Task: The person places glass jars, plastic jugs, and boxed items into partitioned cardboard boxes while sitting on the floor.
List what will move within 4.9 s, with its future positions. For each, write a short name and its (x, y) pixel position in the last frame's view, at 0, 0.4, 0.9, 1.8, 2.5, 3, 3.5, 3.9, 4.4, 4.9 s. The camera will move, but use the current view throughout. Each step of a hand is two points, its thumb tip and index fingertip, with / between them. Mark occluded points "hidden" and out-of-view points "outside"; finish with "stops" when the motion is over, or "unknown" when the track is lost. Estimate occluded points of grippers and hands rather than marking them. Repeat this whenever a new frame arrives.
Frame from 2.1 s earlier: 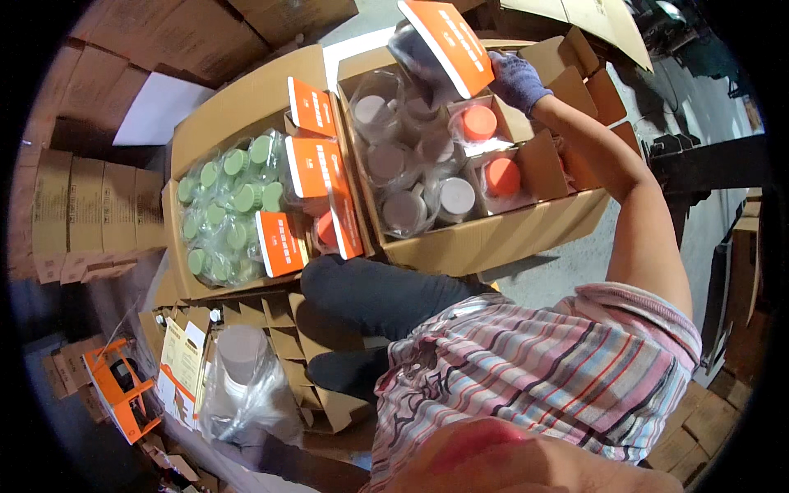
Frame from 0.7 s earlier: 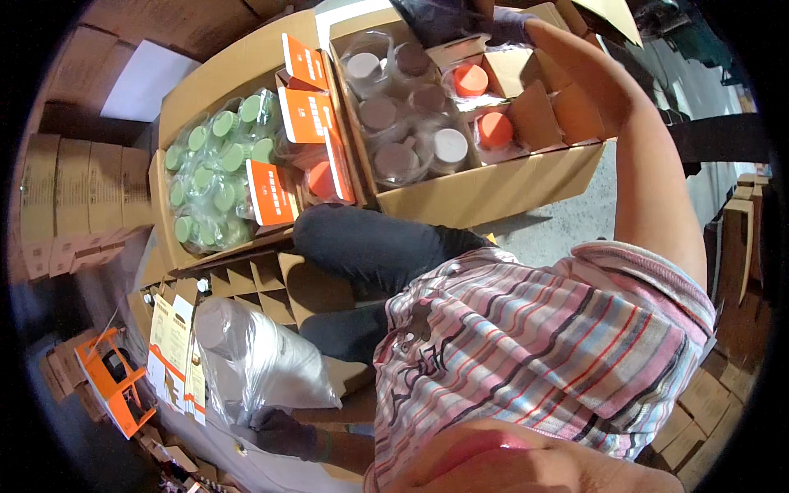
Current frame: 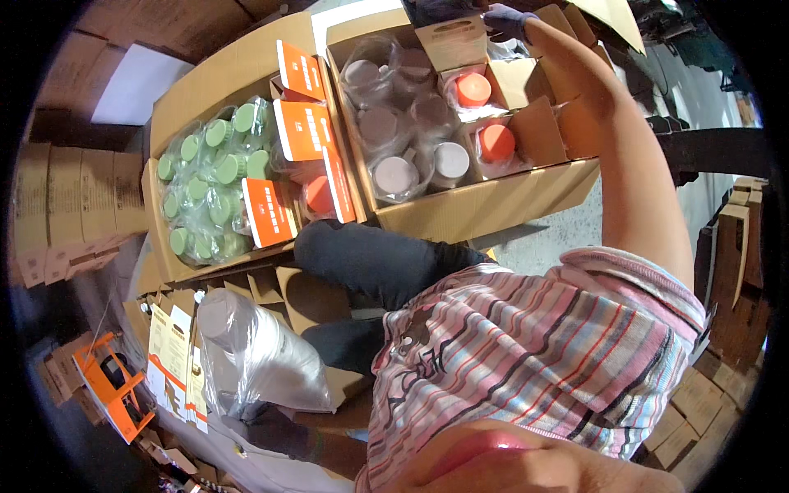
white thermos jug with handle: hidden hidden (268, 362) (260, 372) (253, 356) (254, 361) (279, 368) (274, 350) (269, 345) (270, 344)
clear plastic bag: hidden hidden (267, 377) (263, 381) (255, 364) (257, 371) (276, 379) (268, 363) stops
orange and white product box: (450, 35) (446, 29) (419, 30) (419, 30) (419, 30) (495, 25) (480, 11) (493, 24) (484, 21) (484, 21)
bagged jug with gray lid: (414, 68) (414, 68) (418, 69) (424, 70) (409, 59) (423, 53) (423, 53) (423, 53) (423, 53) hidden
right hand: (479, 15)/(478, 9) (437, 21)/outside (377, 80)/(374, 79) (409, 74)/(410, 69) (398, 58)/(398, 57) (442, 21)/(434, 3) (443, 25)/(450, 4) (457, 34)/(461, 10) (380, 85)/(370, 59) (345, 30)/(352, 29)

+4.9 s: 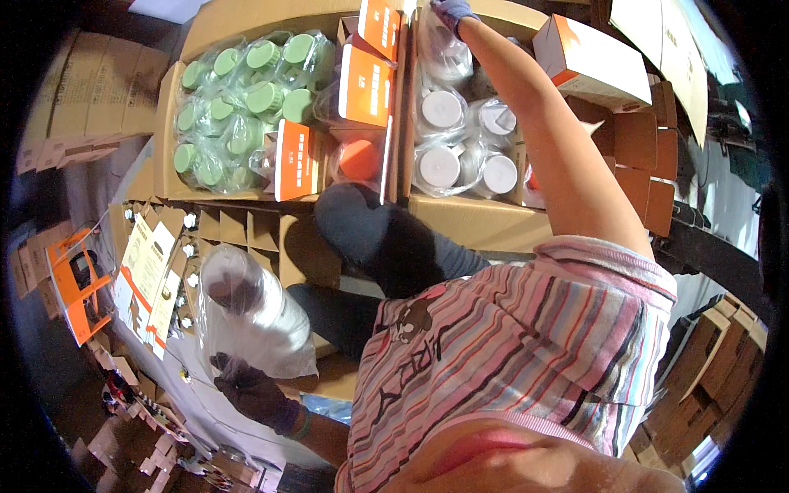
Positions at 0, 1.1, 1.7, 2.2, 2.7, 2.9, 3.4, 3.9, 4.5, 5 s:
clear plastic bag: (253, 322) (252, 323) (250, 315) (246, 310) (251, 306) (249, 306) (253, 311) (256, 316) (251, 315) (253, 305)
orange and white product box: (593, 64) (593, 64) (593, 64) (593, 64) (593, 64) (593, 64) (593, 64) (593, 64) (593, 64) (563, 58)
bagged jug with gray lid: (444, 49) (427, 62) stops
bagged jug with gray lid: hidden (477, 73) (485, 72) (479, 56) (472, 62) (465, 52) (485, 62) (468, 69) (482, 65) (482, 65)
left hand: (224, 388)/(222, 367) (239, 369)/(226, 358) (221, 366)/(222, 348) (219, 374)/(217, 354) (220, 361)/(218, 342) (219, 363)/(216, 345) (219, 364)/(217, 346) (233, 369)/(225, 355) (220, 369)/(220, 352) (217, 366)/(225, 351)
right hand: (418, 3)/(424, 4) (460, 95)/(460, 89) (501, 87)/(501, 76) (475, 47)/(480, 54) (469, 74)/(473, 77) (463, 79)/(466, 82) (485, 39)/(494, 34) (462, 78)/(465, 55) (516, 52)/(521, 36) (597, 61)/(602, 61)

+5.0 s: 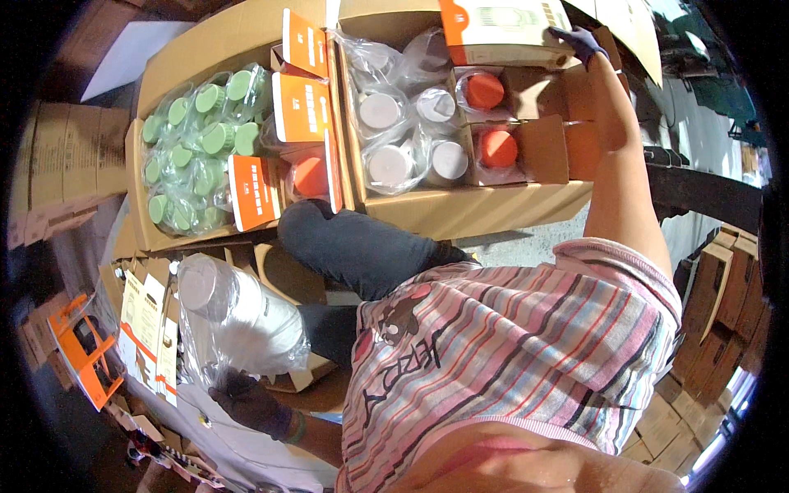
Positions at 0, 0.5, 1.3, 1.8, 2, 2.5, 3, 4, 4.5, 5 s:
white thermos jug with handle: (244, 314) (242, 326) (248, 364) (289, 463) (300, 424) (330, 419) (351, 417) (296, 423) (309, 437) (315, 399)
clear plastic bag: (239, 327) (238, 337) (246, 377) (291, 437) (300, 403) (324, 401) (326, 395) (249, 363) hidden hidden
round gray jug base cap: hidden hidden hidden hidden hidden hidden hidden hidden (270, 385) (288, 338)
orange and white product box: (508, 31) (502, 23) (478, 39) (478, 39) (478, 39) hidden hidden hidden hidden hidden
left hand: (215, 389)/(220, 375) (223, 394)/(219, 377) (244, 430)/(234, 422) (308, 487)/(295, 474) (327, 461)/(313, 465) (371, 388)/(331, 390) (381, 397)/(335, 392) (329, 432)/(319, 432) (354, 453)/(342, 453) (361, 396)/(325, 417)
right hand: (546, 28)/(554, 27) outside (445, 59)/(450, 61) (336, 307)/(274, 279) (336, 394)/(271, 366) (353, 396)/(304, 401) (321, 410)/(312, 407) (288, 351)/(278, 364) (375, 333)/(376, 329) (315, 348)/(271, 320)

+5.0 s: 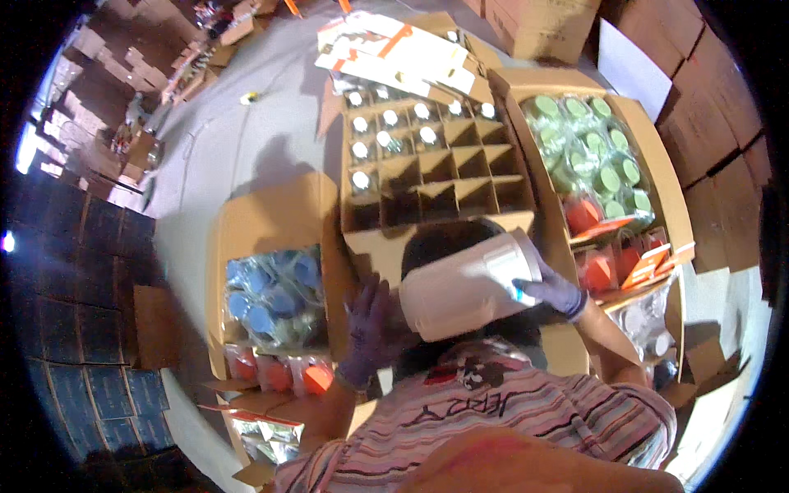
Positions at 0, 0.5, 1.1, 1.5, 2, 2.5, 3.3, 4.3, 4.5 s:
white thermos jug with handle: (462, 288) (465, 283) (432, 299) (441, 275) (431, 291) (406, 340) (494, 322) stops
round gray jug base cap: (528, 261) (530, 262) (499, 294) (507, 246) (499, 287) (462, 347) (464, 209) (477, 232) (489, 230)
left hand: (414, 332)/(383, 286) (431, 310)/(415, 265) (376, 277)/(391, 269) (390, 293)/(386, 253) (388, 279)/(397, 254) (411, 300)/(428, 277) (426, 261)/(462, 226) (386, 151)/(393, 136) (385, 145)/(389, 140)
right hand: (520, 291)/(522, 237) (518, 286)/(519, 235) (514, 349)/(486, 272) (498, 275)/(502, 200) (499, 333)/(494, 251) (489, 374)/(462, 365) (478, 203)/(450, 161) (476, 242)/(463, 199) (487, 232)/(476, 208)

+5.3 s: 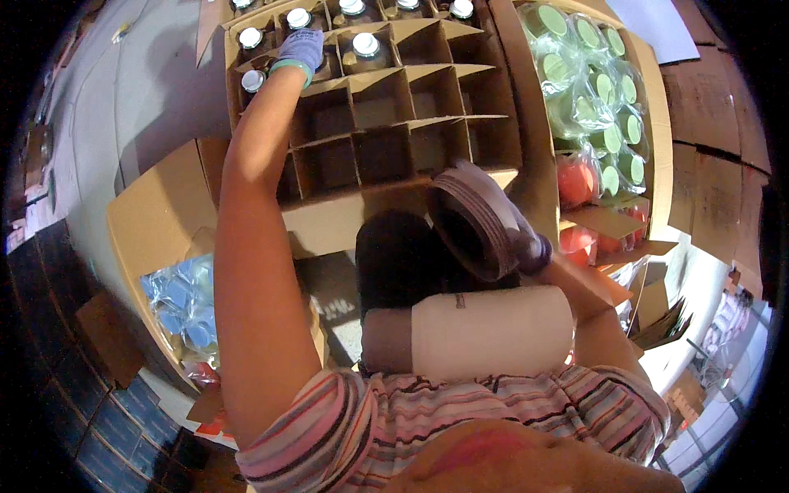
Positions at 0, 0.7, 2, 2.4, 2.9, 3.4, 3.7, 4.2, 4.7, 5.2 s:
white thermos jug with handle: (478, 335) (478, 335) (478, 335) (445, 339) (430, 346) (418, 325) (411, 316) (385, 328) (356, 318) (399, 341)
round gray jug base cap: (473, 226) (466, 226) hidden (445, 291) (445, 291) (445, 291) (445, 291) (445, 291) (478, 331) (488, 406)
silver glass thermos liner: (318, 63) (302, 71) (514, 484) (589, 293) (539, 372) (523, 378) (479, 360) (421, 334) (377, 328) hidden
small white liner cap: hidden (302, 63) hidden (526, 311) hidden hidden hidden hidden hidden hidden
left hand: (313, 49)/(313, 44) (313, 74)/(293, 48) (329, 346)/(376, 306) (387, 393)/(388, 358) (370, 396)/(363, 367) (344, 376)/(321, 333) (339, 363)/(327, 332) (301, 370)/(316, 346) (324, 375)/(308, 350) (331, 369)/(327, 338)
right hand: (493, 238)/(462, 173) (494, 256)/(463, 182) (523, 389)/(602, 319) (608, 297)/(619, 266) (540, 362)/(555, 313) (503, 368)/(508, 323) (498, 369)/(501, 326) (508, 363)/(498, 318) (489, 354)/(469, 256) (507, 397)/(468, 411)

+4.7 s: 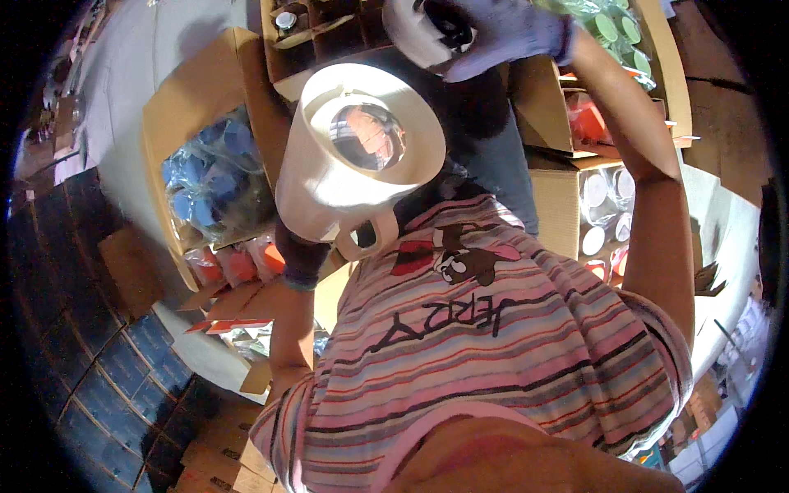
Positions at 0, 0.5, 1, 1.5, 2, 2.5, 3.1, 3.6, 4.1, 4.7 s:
white thermos jug with handle: (355, 160) (389, 147) (394, 135) (404, 116) (408, 108) (399, 123) (387, 92) (391, 82) (397, 72) (412, 72)
round gray jug base cap: (432, 27) (465, 109) (482, 105) (519, 80) (528, 87) (505, 107) (523, 78) (513, 66) (504, 43) (527, 41)
left hand: (314, 216)/(302, 194) (320, 200)/(323, 177) (311, 191)/(304, 170) (298, 172)/(277, 148) (249, 163)/(242, 129) (247, 143)/(262, 120) (226, 149)/(229, 119) (210, 113)/(257, 85) (267, 109)/(273, 87) (295, 129)/(254, 99)
right hand: (463, 80)/outside (507, 161)/(414, 46) (509, 157)/(446, 43) (510, 53)/outside (523, 122)/(513, 26) (489, 166)/(502, 46) (523, 155)/(505, 16) (526, 90)/outside (516, 57)/outside (540, 29)/(492, 4)

